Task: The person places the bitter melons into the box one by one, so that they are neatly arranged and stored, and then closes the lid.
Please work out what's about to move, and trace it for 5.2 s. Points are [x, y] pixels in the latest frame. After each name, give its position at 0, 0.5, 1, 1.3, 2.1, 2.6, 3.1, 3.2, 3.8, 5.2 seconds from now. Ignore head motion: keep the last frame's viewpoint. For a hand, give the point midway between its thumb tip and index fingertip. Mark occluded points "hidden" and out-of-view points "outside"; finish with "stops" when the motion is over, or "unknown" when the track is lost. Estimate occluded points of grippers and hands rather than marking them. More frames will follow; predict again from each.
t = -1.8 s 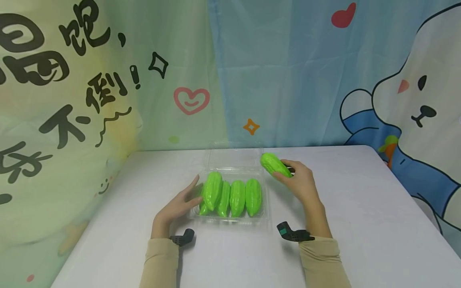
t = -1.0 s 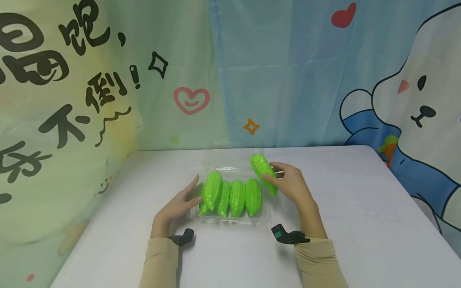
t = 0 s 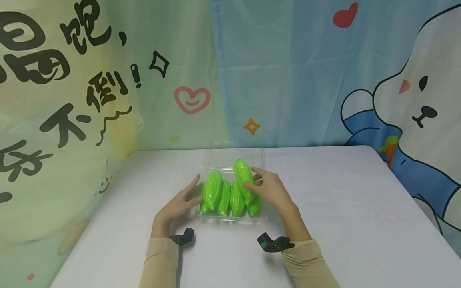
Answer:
green bitter melon: [245, 180] [235, 187] [236, 189] [237, 188] [231, 192] stops
right hand: [251, 174] [242, 177] [240, 177] [240, 179] [237, 186] [235, 189] [238, 183] [246, 177] [275, 159] [266, 160]

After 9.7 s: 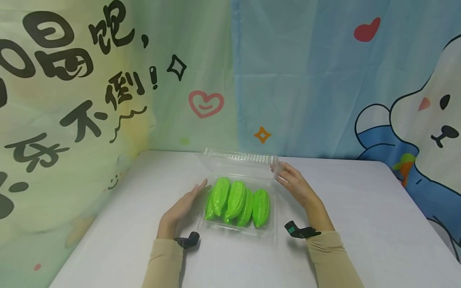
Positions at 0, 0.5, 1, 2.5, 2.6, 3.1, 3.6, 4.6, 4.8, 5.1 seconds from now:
left hand: [210, 181] [209, 179] [210, 178] [212, 184] [211, 185] [210, 193] [209, 195] [208, 202] stops
right hand: [280, 165] [280, 174] [278, 180] [278, 185] [277, 187] [277, 192] [278, 199] stops

